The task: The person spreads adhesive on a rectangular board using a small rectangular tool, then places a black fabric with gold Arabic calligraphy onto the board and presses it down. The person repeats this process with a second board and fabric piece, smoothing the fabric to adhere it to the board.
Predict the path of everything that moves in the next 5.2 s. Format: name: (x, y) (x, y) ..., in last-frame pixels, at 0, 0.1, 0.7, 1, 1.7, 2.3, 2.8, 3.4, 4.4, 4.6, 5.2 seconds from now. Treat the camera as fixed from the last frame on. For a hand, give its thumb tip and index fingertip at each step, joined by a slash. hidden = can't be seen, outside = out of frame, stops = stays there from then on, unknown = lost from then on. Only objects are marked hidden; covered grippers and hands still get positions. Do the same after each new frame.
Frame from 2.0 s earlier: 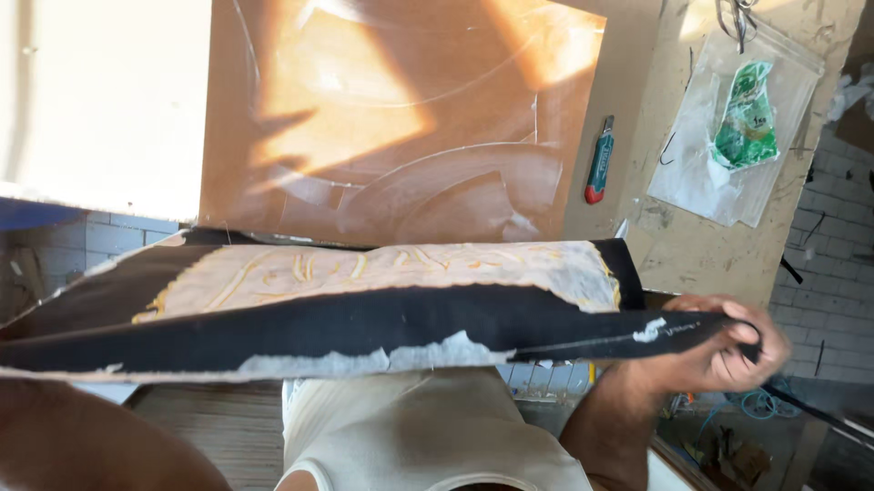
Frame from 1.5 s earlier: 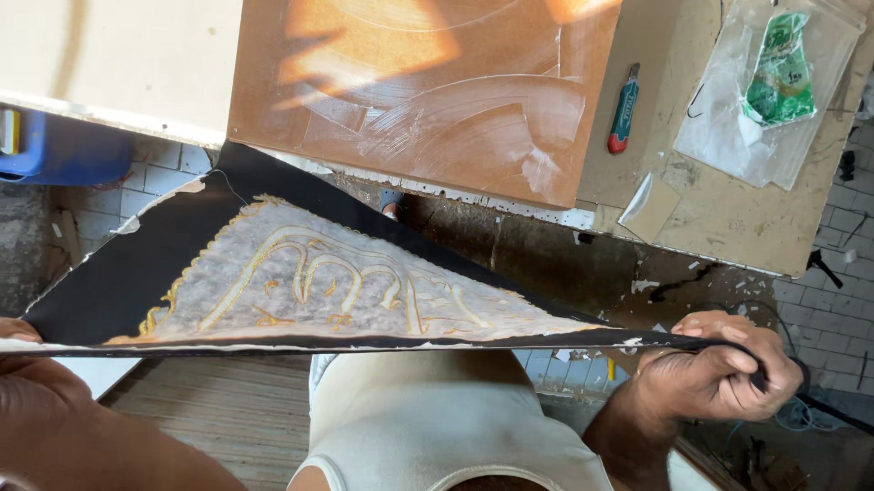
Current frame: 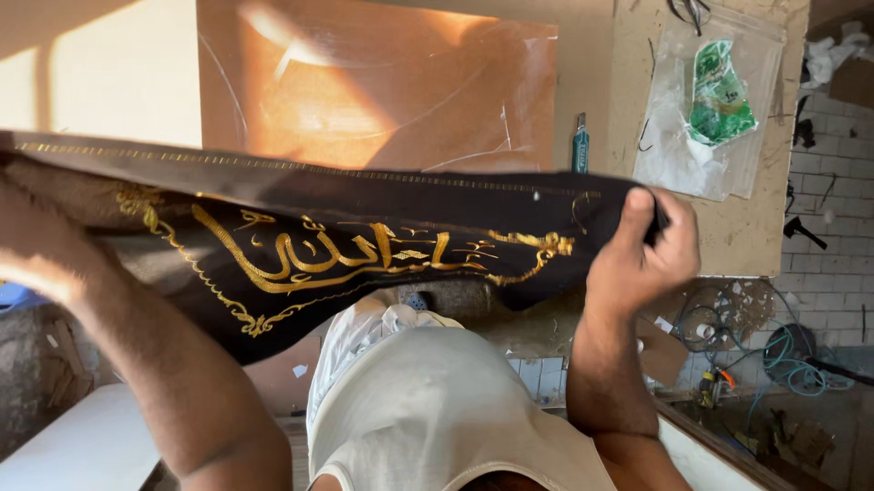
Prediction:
black fabric with gold calligraphy: (348, 245) (362, 206) (374, 151) (374, 145) (380, 143) (379, 141) (378, 143) (376, 143) (385, 140) stops
right hand: (640, 190)/(643, 192) (634, 118)/(638, 123) (559, 21)/(567, 22) (554, 16)/(564, 14) (553, 9)/(557, 17) (545, 0)/(550, 12) (550, 111)/(574, 107) (554, 214)/(547, 219) (559, 226)/(557, 238) (577, 184)/(572, 196) outside/(579, 27)

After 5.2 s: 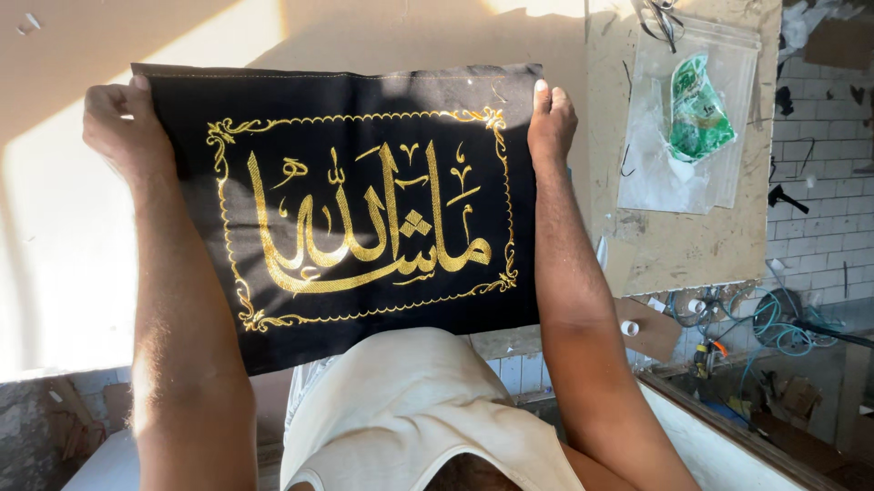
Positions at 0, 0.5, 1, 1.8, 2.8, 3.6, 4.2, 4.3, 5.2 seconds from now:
left hand: (131, 50)/(125, 78) (128, 61)/(138, 83) (136, 134)/(146, 170) (403, 238)/(365, 181) (340, 220)/(281, 166) (286, 163)/(212, 111) (285, 165)/(197, 95) (283, 162)/(196, 96) (271, 154)/(196, 110)
right hand: (541, 55)/(549, 77) (540, 74)/(531, 92) (546, 139)/(537, 150) (465, 184)/(495, 144) (404, 217)/(441, 158) (464, 136)/(509, 84) (460, 135)/(515, 86) (438, 134)/(497, 88) (306, 298)/(335, 216)

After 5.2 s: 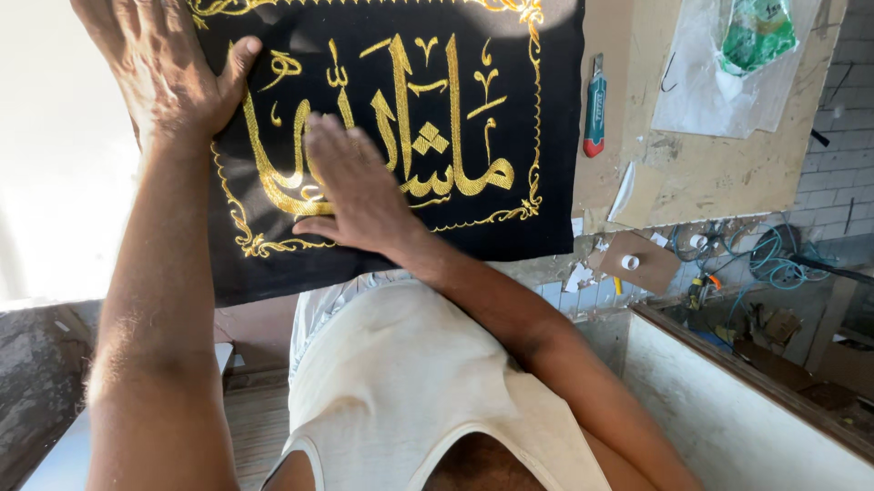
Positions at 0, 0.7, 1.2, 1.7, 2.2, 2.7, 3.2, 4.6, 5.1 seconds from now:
black fabric with gold calligraphy: (382, 120) (362, 130) (365, 132) (362, 128) (358, 139) (362, 142) (364, 144) (361, 151) (357, 147)
left hand: (257, 32)/outside (190, 253)/(186, 288) (173, 251)/(181, 291) (172, 254)/(193, 286) (322, 278)/(349, 280) (391, 261)/(399, 268) (387, 264)/(391, 267) (474, 250)/(473, 257) (543, 248)/(536, 240)
right hand: (310, 218)/(337, 123) (524, 179)/(577, 148) (524, 175)/(576, 144) (472, 177)/(495, 126) (365, 162)/(345, 97) unknown

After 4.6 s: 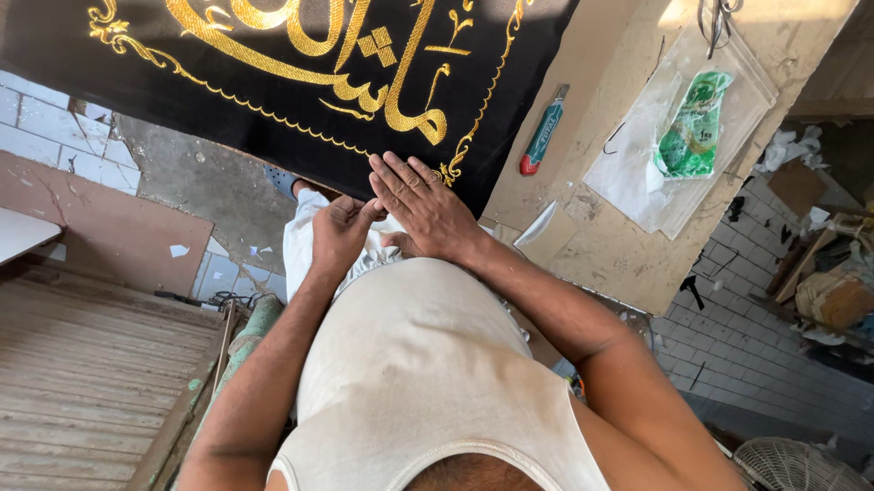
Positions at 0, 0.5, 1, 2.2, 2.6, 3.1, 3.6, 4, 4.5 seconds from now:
black fabric with gold calligraphy: (307, 27) (306, 25) (314, 20) (307, 12) outside outside outside outside outside
left hand: (379, 205)/(375, 216) (444, 233)/(442, 225) (440, 233)/(438, 231) (114, 138)/(165, 144) outside/(60, 84) outside/(48, 79) outside/(53, 76) (18, 61)/(72, 84) outside/(32, 65)

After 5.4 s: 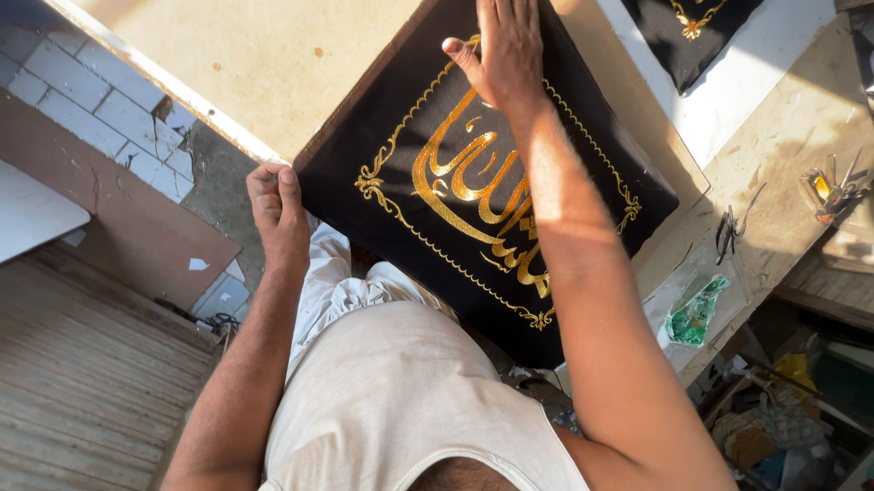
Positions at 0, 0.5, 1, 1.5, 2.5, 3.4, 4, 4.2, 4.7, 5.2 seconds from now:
black fabric with gold calligraphy: (492, 184) (505, 186) (505, 203) (503, 190) (521, 179) (522, 177) (506, 182) (502, 184) (510, 187) (509, 191)
left hand: (286, 165)/(285, 161) (283, 167)/(278, 162) (404, 206)/(361, 134) (479, 297)/(497, 235) unknown
right hand: (432, 44)/outside (306, 291)/(300, 200) (485, 281)/(554, 273) (532, 319)/(573, 323) (356, 190)/(402, 112) (544, 151)/(614, 144) (627, 202)/(686, 213) (624, 207)/(679, 215) (622, 211)/(679, 215) (624, 197)/(693, 217)

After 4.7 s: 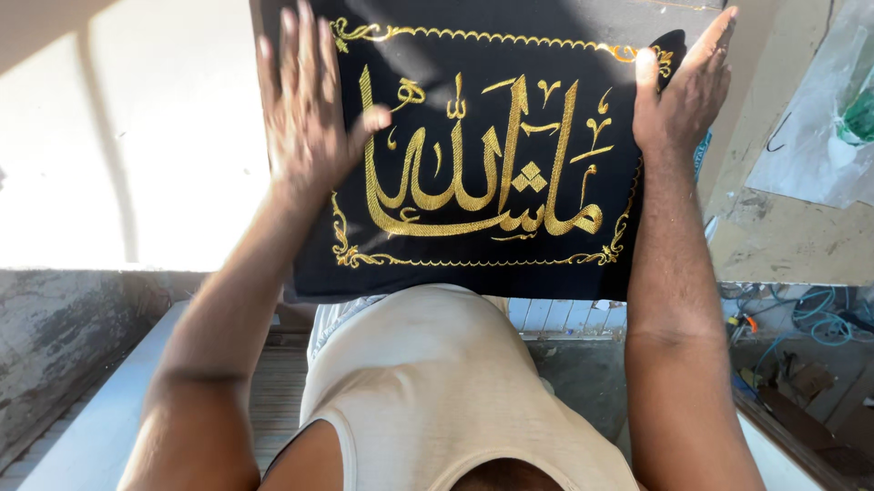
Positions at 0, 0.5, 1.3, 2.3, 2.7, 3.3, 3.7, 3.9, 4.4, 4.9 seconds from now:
black fabric with gold calligraphy: (471, 153) (473, 158) (485, 164) (461, 213) (443, 221) (434, 215) (427, 211) (428, 200) (454, 171) (461, 175)
left hand: (393, 112)/(317, 24) (369, 265)/(295, 220) (389, 272)/(286, 226) (402, 291)/(402, 285) (396, 292)/(400, 280) (393, 294)/(399, 279) (395, 296)/(406, 278) (401, 292)/(408, 275) (394, 287)/(409, 280) (404, 296)/(427, 291)
right hand: (649, 56)/(742, 4) (631, 47)/(755, 5) (581, 250)/(643, 213) (417, 287)/(410, 226) (424, 351)/(381, 283) (372, 282)/(310, 236) (275, 122)/(251, 14) (279, 117)/(273, 2) (607, 151)/(680, 92) (608, 329)/(649, 293)

